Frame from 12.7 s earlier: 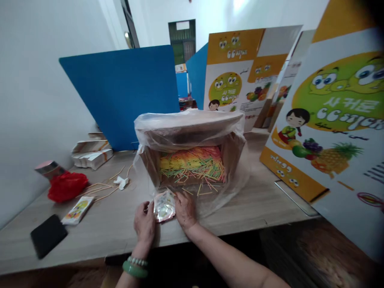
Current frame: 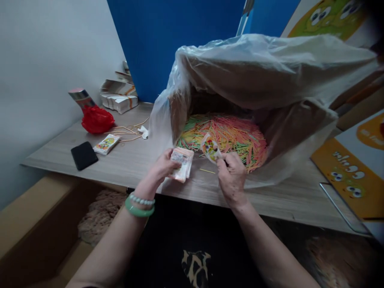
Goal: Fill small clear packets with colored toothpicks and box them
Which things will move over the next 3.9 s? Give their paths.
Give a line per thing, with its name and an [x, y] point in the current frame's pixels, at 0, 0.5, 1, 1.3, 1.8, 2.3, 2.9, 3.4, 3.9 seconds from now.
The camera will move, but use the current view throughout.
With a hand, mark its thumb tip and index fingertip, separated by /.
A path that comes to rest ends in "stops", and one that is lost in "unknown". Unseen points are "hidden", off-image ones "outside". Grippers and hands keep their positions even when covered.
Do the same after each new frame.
stack of empty clear packets: [181, 164] [175, 167] [177, 168] [174, 168] [175, 166] stops
small clear printed packet: hidden hidden hidden hidden hidden [184, 157] [189, 164] [186, 168] [190, 169]
left hand: [177, 167]/[180, 156] [169, 160]/[168, 168] [177, 165]/[177, 165] [165, 164]/[163, 165] [160, 165]/[160, 161] [187, 161]/[181, 162] [192, 162]/[190, 162] [188, 165]/[187, 162] [196, 165]/[196, 164]
right hand: [219, 159]/[215, 162] [179, 177]/[180, 175] [183, 168]/[183, 166] [187, 168]/[186, 171] [191, 157]/[187, 162] [183, 163]/[188, 167] [214, 147]/[213, 152] [233, 129]/[232, 129] [232, 129]/[230, 135]

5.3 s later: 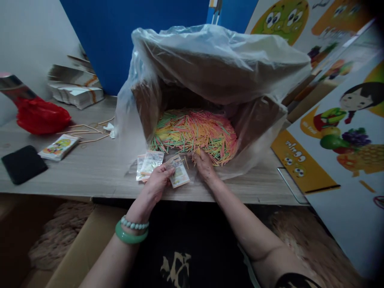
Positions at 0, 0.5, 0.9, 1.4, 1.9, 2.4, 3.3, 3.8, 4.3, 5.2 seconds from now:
small clear printed packet: [178, 171] [176, 171] [177, 173] [176, 174] [179, 177] [180, 176] [140, 169] [108, 168] stops
small clear printed packet: hidden hidden hidden hidden hidden hidden hidden hidden [151, 158] [133, 167]
bunch of orange toothpicks: [199, 154] [197, 162] [197, 159] [194, 149] [185, 152] [183, 163] hidden hidden [107, 171] [107, 171]
left hand: [179, 168]/[178, 168] [180, 169]/[178, 166] [182, 170]/[179, 173] [182, 170]/[176, 177] [185, 174]/[180, 177] [184, 171]/[178, 176] [145, 165]/[143, 163] [103, 161]/[98, 152] [148, 159]/[146, 162] [135, 166]/[134, 168]
right hand: [194, 153]/[190, 154] [195, 154]/[194, 151] [194, 153]/[192, 152] [198, 135]/[198, 139] [190, 138]/[189, 141] [185, 152]/[186, 156] [168, 167]/[167, 169] [161, 160]/[161, 155] [160, 152]/[154, 155] [162, 137]/[162, 135]

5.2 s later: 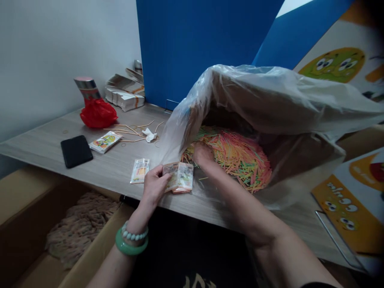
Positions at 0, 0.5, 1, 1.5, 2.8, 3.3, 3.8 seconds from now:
small clear printed packet: [170, 175] [196, 184] [196, 181] [197, 191] [207, 198] [196, 198] hidden
bunch of green toothpicks: hidden [210, 178] [219, 177] [215, 185] [213, 181] [199, 201] hidden
left hand: [172, 175]/[171, 176] [198, 184]/[200, 182] [204, 180]/[202, 173] [204, 186]/[201, 183] [214, 190]/[210, 195] [204, 187]/[200, 191] unknown
right hand: [195, 150]/[194, 147] [210, 176]/[210, 177] [212, 179]/[212, 179] [214, 185]/[212, 186] [208, 177]/[204, 181] [198, 190]/[190, 181] [184, 176]/[187, 171]

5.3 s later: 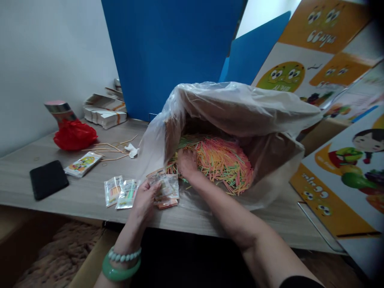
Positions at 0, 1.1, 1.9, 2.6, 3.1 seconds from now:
small clear printed packet: [164, 186] [189, 191] [190, 192] [192, 193] [199, 182]
left hand: [166, 180]/[164, 177] [193, 185]/[190, 184] unknown
right hand: [183, 157]/[180, 155] [198, 183]/[197, 181] [203, 168]/[203, 171] [193, 176]/[192, 181] [214, 169]/[208, 173]

